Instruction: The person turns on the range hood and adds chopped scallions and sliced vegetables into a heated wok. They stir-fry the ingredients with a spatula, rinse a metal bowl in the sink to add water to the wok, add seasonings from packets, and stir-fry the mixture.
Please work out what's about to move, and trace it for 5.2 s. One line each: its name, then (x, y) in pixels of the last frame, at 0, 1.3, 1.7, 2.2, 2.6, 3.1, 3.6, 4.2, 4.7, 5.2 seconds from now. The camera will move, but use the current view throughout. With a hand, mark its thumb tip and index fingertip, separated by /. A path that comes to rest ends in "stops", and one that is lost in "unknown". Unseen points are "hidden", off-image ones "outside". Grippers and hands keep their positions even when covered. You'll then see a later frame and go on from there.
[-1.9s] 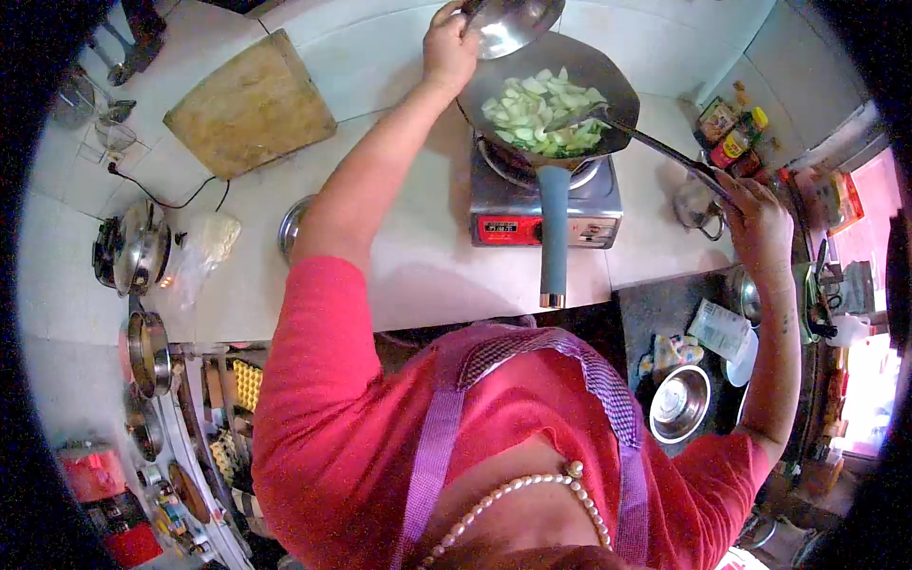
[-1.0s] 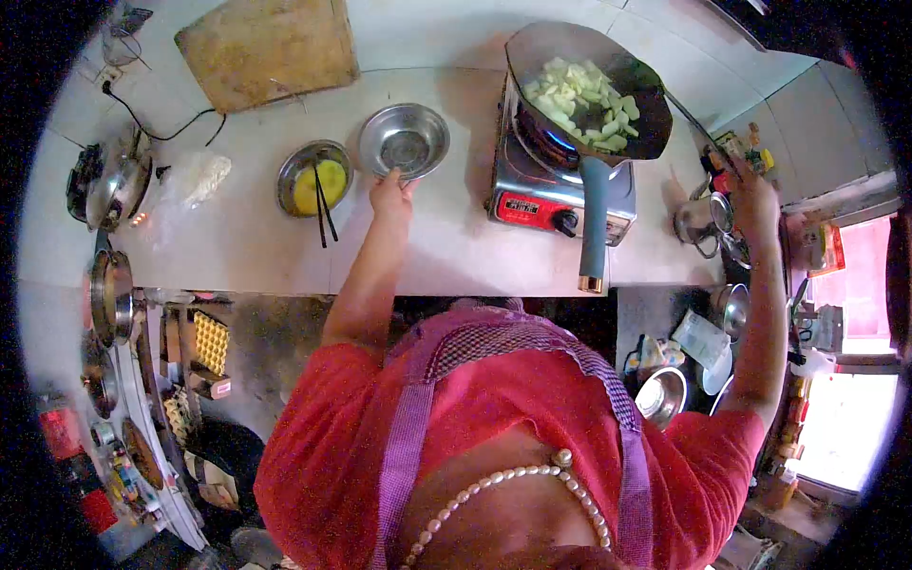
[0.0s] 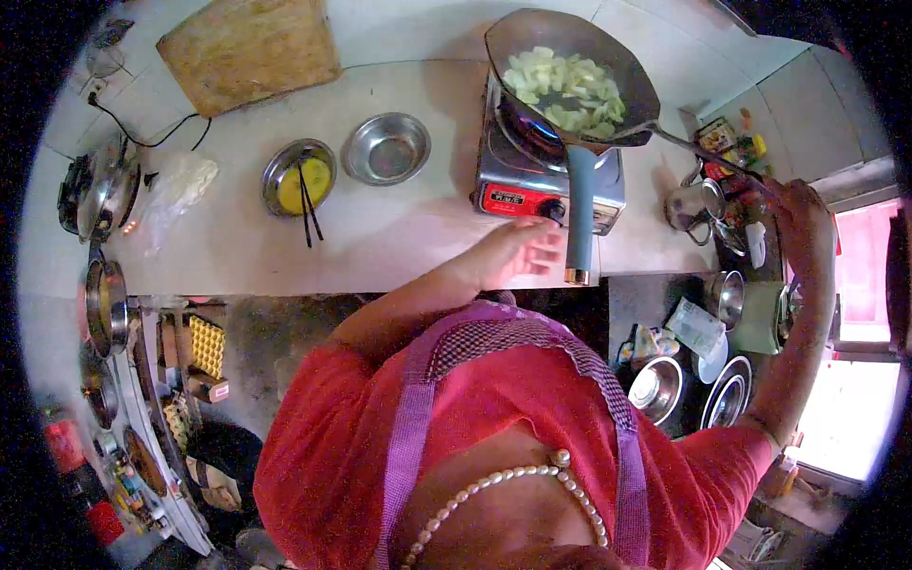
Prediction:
long-handled metal spatula: (681, 144) (642, 104) (668, 120) (682, 116) (633, 118) (639, 118) (682, 123) (684, 107) (637, 103) (645, 103)
left hand: (543, 222)/(558, 230) (581, 248)/(591, 240) stops
right hand: (775, 202)/(768, 177) (700, 163)/(699, 140) (745, 167)/(731, 142) (736, 179)/(734, 153) (678, 163)/(672, 158) (698, 172)/(699, 157) (773, 183)/(758, 153) (737, 174)/(734, 154) (704, 164)/(697, 162) (682, 151)/(668, 118)

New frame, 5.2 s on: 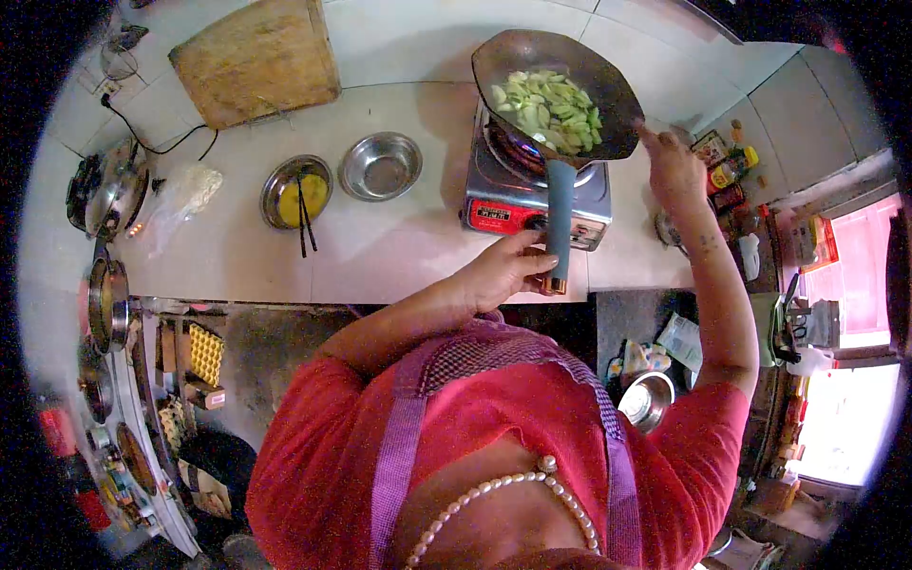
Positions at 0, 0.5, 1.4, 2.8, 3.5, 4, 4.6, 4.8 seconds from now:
long-handled metal spatula: (621, 114) (650, 150) (600, 122) (629, 124) (653, 129) (606, 119) (622, 112) (630, 127)
right hand: (659, 160)/(645, 127) (735, 181)/(720, 157) (665, 176)/(665, 171) (715, 179)/(700, 152) (705, 190)/(703, 166) (669, 180)/(665, 166) (658, 147)/(641, 120) (724, 173)/(697, 138)

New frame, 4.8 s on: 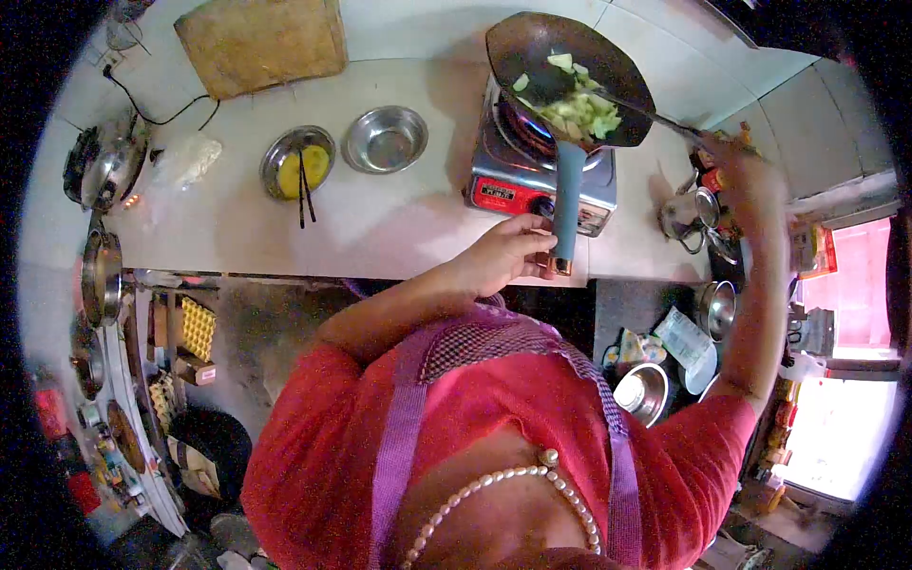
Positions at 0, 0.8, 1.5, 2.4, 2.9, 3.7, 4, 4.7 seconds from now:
long-handled metal spatula: (644, 114) (649, 122) (656, 106) (638, 117) (637, 110) (629, 115) (672, 151) (617, 115)
right hand: (736, 168)/(711, 131) (678, 163)/(676, 161) (700, 157)/(700, 134) (706, 181)/(698, 150) (711, 165)/(691, 135) (672, 156)/(661, 131) (774, 220)/(763, 187) (662, 164)/(658, 160)

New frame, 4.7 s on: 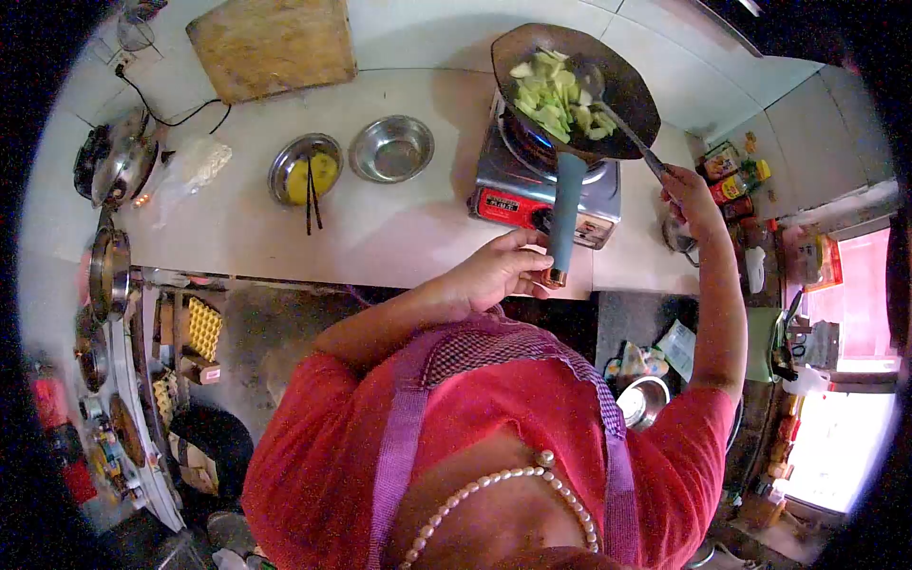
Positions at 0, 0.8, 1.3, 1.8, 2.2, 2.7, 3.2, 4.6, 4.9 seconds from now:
long-handled metal spatula: (621, 127) (616, 145) (578, 144) (580, 154) stops
dark wok with blue-grey handle: (576, 94) (569, 94) (564, 94) (568, 117) (562, 101) (579, 109) stops
deep steel bowl: (643, 402) (643, 402) (643, 402) (643, 402) (643, 402) (644, 412) (652, 410) (655, 545) (646, 548)
left hand: (545, 258)/(554, 246) (532, 259)/(549, 241) (527, 246)/(540, 241) (528, 239)/(541, 240) (525, 223)/(551, 231) (546, 301)/(540, 320) (572, 351)/(573, 365) (649, 525)/(660, 514) (643, 528)/(651, 519)
right hand: (665, 176)/(661, 172) (637, 208)/(638, 174) (586, 224)/(606, 196) (529, 295)/(529, 284) (558, 350)/(552, 339) (620, 427)/(613, 422) (623, 432)/(621, 430) (689, 550)/(684, 547) (678, 555)/(681, 550)

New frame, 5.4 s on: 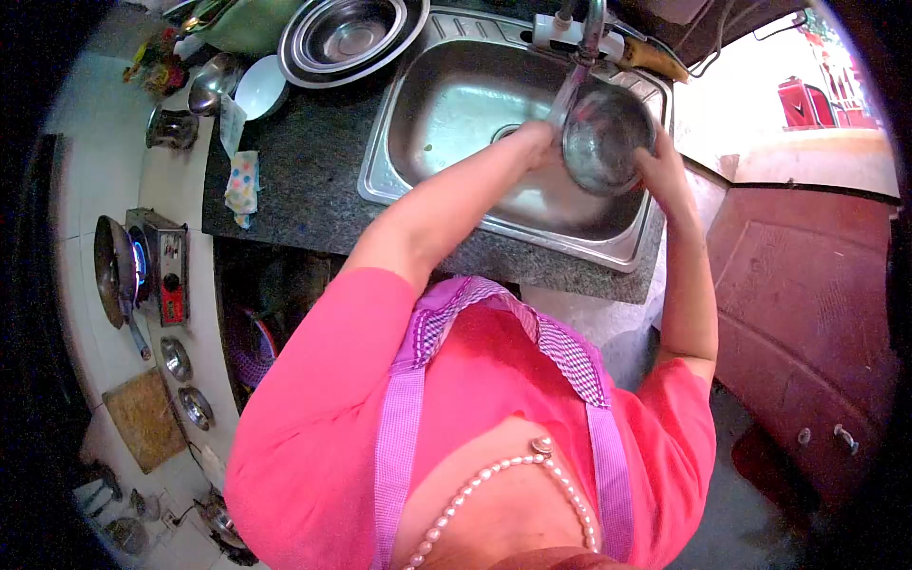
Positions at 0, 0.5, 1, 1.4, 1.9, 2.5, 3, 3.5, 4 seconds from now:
long-handled metal spatula: (121, 295) (121, 295) (121, 295) (121, 295) (121, 295) (121, 295) (121, 295) (94, 262) (88, 291)
deep steel bowl: (608, 138) (568, 155) (442, 105) (407, 153) (270, 207) (243, 234) (164, 313) (115, 384) (115, 384)
tan faucet lever: (656, 60) (656, 60) (640, 43) (635, 64) (577, 94) hidden hidden hidden hidden
left hand: (557, 126)/(566, 129) (538, 152)/(538, 163) (454, 117)/(474, 93) (440, 160)/(463, 137) (321, 186)/(292, 161) (226, 345)/(230, 336) (199, 373)/(202, 364) (141, 357)/(142, 342) (136, 352)/(134, 335)
right hand: (639, 151)/(642, 115) (609, 167)/(603, 159) (618, 45)/(636, 22) (594, 73)/(606, 43) (403, 167)/(410, 139) (278, 166)/(263, 134) (120, 306)/(116, 297) (80, 254)/(78, 259) (63, 293)/(65, 294)

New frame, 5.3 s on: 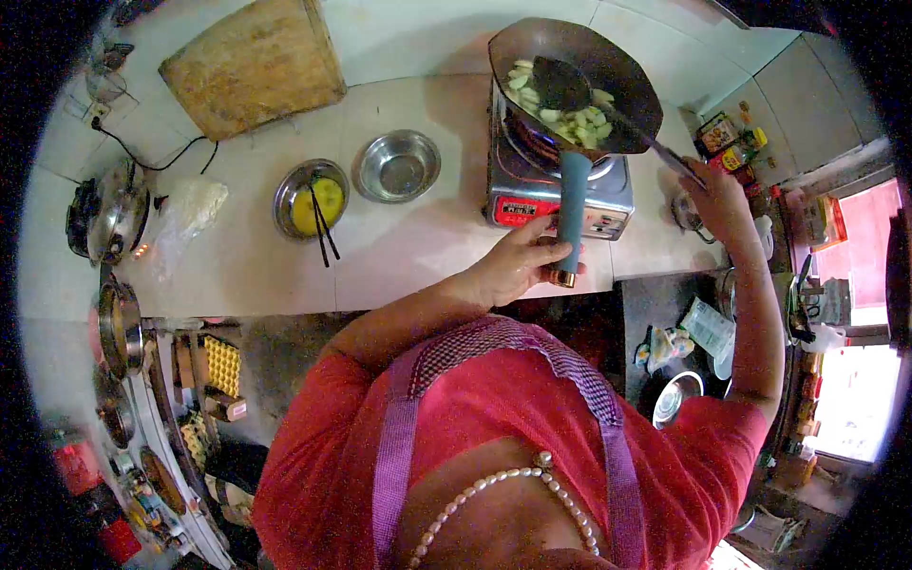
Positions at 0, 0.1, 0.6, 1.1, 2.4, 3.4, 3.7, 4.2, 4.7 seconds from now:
long-handled metal spatula: (628, 125) (652, 117) (694, 133) (676, 109) (659, 123) (584, 153) (584, 153) (571, 123) (521, 105)
white plastic seasoning packet: (708, 328) (708, 328) (708, 328) (708, 328) (708, 328) (708, 328) (723, 331) (682, 144) (640, 107)
left hand: (568, 245)/(576, 227) (566, 245)/(576, 227) (566, 240)/(575, 226) (564, 244)/(572, 228) (557, 248)/(568, 237) (561, 225)/(568, 226) (544, 215)/(542, 195) (577, 183)/(568, 142) (514, 159)/(494, 141)
right hand: (688, 180)/(686, 156) (693, 158)/(690, 140) (804, 192)/(784, 161) (718, 174)/(719, 154) (708, 196)/(706, 161) (696, 339)/(692, 343) (710, 342)/(709, 341) (721, 165)/(722, 154) (681, 113)/(669, 97)

